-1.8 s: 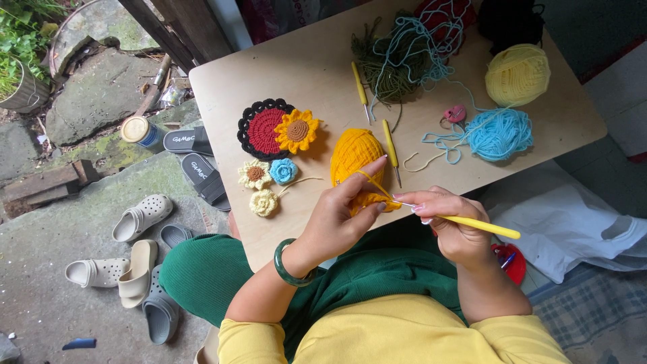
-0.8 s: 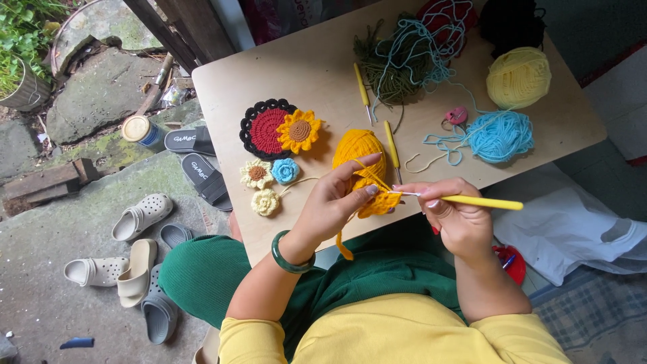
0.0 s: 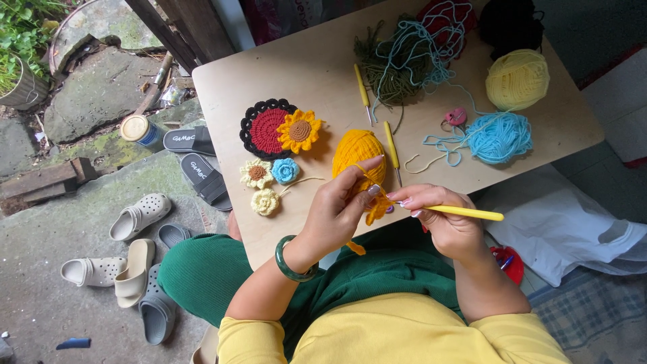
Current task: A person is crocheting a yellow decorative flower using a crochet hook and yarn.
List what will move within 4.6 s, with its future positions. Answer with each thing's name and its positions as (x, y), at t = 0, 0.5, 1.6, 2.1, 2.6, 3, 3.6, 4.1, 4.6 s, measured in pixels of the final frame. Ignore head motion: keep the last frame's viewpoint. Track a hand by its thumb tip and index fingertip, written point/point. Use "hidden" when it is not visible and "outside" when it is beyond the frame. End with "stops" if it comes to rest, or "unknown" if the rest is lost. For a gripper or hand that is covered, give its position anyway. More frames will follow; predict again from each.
yellow-handled crochet hook: (447, 209) (458, 211) (462, 210) (456, 181) (452, 181) (456, 181) (447, 173) (441, 166) (441, 166)
golden yellow crochet work in progress: (376, 205) (378, 199) (379, 202) (389, 208) (393, 213) (395, 215) (375, 198) (371, 186) (377, 189)
left hand: (370, 190)/(375, 177) (381, 198)/(378, 188) (379, 194)/(385, 171) (375, 203)/(386, 166) (378, 207)/(386, 167) (365, 193)/(383, 162) (383, 205)/(375, 150) (371, 191)/(357, 134) (365, 190)/(355, 138)
right hand: (413, 205)/(403, 208) (427, 203)/(418, 209) (436, 204)/(425, 209) (448, 187)/(438, 186) (448, 186)/(438, 185) (452, 189)/(440, 187) (436, 180)/(430, 178) (430, 170)/(422, 168) (426, 170)/(418, 169)

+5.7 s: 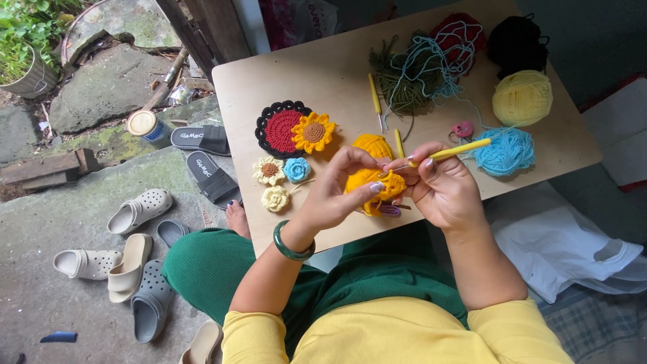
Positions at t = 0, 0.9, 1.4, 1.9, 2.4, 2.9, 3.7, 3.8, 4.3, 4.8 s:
yellow-handled crochet hook: (440, 156) (442, 157) (454, 175) (454, 187) (441, 216) (427, 217) (417, 236) (416, 233) (448, 227) (457, 217)
golden yellow crochet work in progress: (382, 188) (381, 179) (369, 191) (368, 194) (369, 193) (372, 191) (382, 194) (380, 194) (384, 198) (379, 194)
left hand: (377, 188)/(371, 166) (385, 191)/(385, 158) (377, 189)/(384, 171) (374, 194)/(381, 174) (374, 191)/(379, 172) (370, 186)/(373, 163) (391, 193)/(383, 157) (392, 190)/(381, 154) (390, 200)/(387, 160) (382, 194)/(384, 169)
right hand: (428, 160)/(418, 159) (434, 159)/(426, 156) (432, 179)/(423, 183) (421, 185)/(413, 193) (400, 196)/(394, 201) (390, 194)/(386, 196) (397, 203)/(393, 202) (397, 201)/(391, 200) (413, 217)/(410, 211) (428, 210)/(416, 206)

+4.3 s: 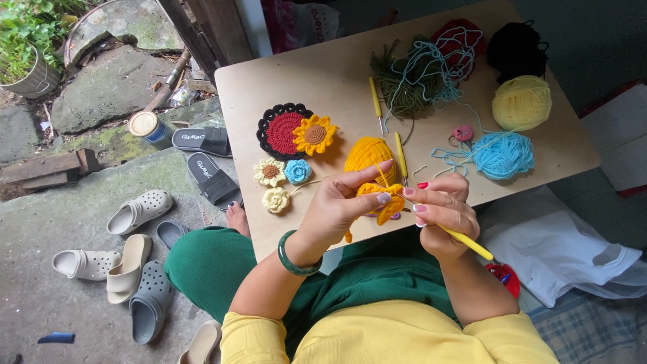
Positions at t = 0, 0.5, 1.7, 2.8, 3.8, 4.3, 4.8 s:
yellow-handled crochet hook: (449, 231) (458, 220) (447, 195) (458, 198) (445, 186) (448, 211) (446, 191)
golden yellow crochet work in progress: (385, 201) (380, 197) (377, 205) (376, 211) (392, 195) (392, 199) (405, 204)
left hand: (391, 203)/(388, 163) (383, 197)/(385, 172) (398, 221)/(409, 174) (383, 225)/(417, 189) (411, 209)/(408, 159) (403, 204)/(391, 145) (403, 209)/(396, 153)
right hand: (414, 220)/(411, 214) (429, 213)/(417, 209) (432, 199)/(425, 197) (429, 202)/(423, 206) (437, 187)/(430, 182) (420, 202)/(414, 201) (432, 195)/(423, 193)

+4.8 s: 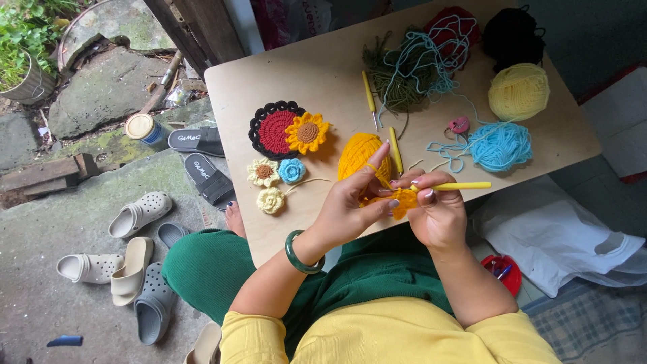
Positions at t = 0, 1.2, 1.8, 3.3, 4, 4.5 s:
yellow-handled crochet hook: (441, 187) (438, 184) (457, 192) (447, 224) (428, 229) (466, 215)
golden yellow crochet work in progress: (399, 201) (400, 207) (381, 216) (379, 199) (374, 200) (393, 213)
left hand: (397, 206)/(388, 150) (390, 203)/(385, 149) (379, 209)/(392, 186) (379, 195)/(383, 175) (390, 205)/(379, 152) (389, 224)/(390, 155)
right hand: (427, 192)/(418, 190) (431, 189)/(426, 188) (427, 199)/(416, 205) (408, 204)/(400, 213) (398, 207)/(397, 210) (431, 216)/(428, 217)

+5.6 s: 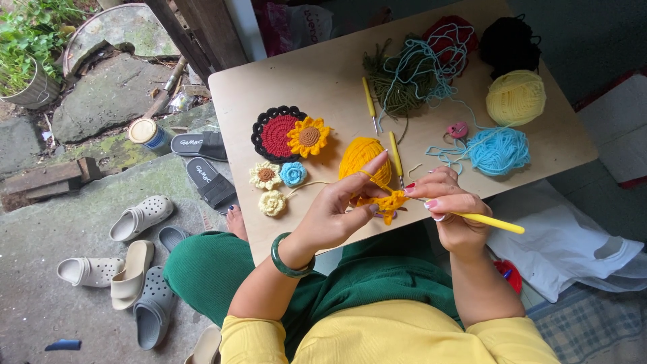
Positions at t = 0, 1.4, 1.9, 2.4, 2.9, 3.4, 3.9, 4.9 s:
yellow-handled crochet hook: (466, 214) (458, 221) (457, 218) (443, 184) (437, 190) stops
left hand: (375, 209)/(384, 152) (386, 215)/(380, 151) (378, 205)/(379, 148) (380, 208)/(385, 156) (387, 213)/(382, 199) (385, 214)/(374, 147) stops
right hand: (433, 211)/(426, 212) (424, 215)/(418, 215) (422, 211)/(415, 212) (435, 190)/(428, 187) (430, 191)/(424, 188) (432, 197)/(427, 191) stops

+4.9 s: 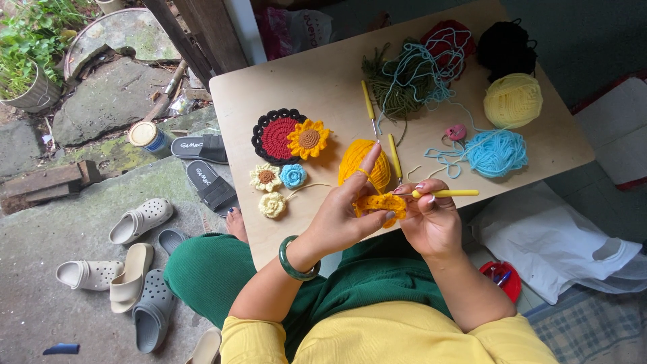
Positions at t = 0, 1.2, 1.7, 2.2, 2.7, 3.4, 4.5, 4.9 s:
yellow-handled crochet hook: (437, 194) (442, 203) (439, 208) (420, 237) (447, 208) (464, 213) (449, 215) (444, 231)
golden yellow crochet work in progress: (386, 205) (395, 211) (393, 209) (388, 205) (398, 213) (390, 225) (399, 227) (400, 223)
left hand: (387, 217)/(374, 148) (392, 218)/(382, 151) (392, 214)/(385, 150) (402, 210)/(391, 162) (395, 211)/(381, 158) (388, 216)/(387, 170) (400, 225)/(394, 169) (402, 219)/(393, 167)
right hand: (432, 198)/(425, 191) (423, 204)/(415, 204) (420, 206)/(414, 206) (396, 214)/(398, 221) (433, 211)/(435, 205) (442, 218)/(441, 217) (429, 217)/(427, 217) (423, 222)/(417, 223)

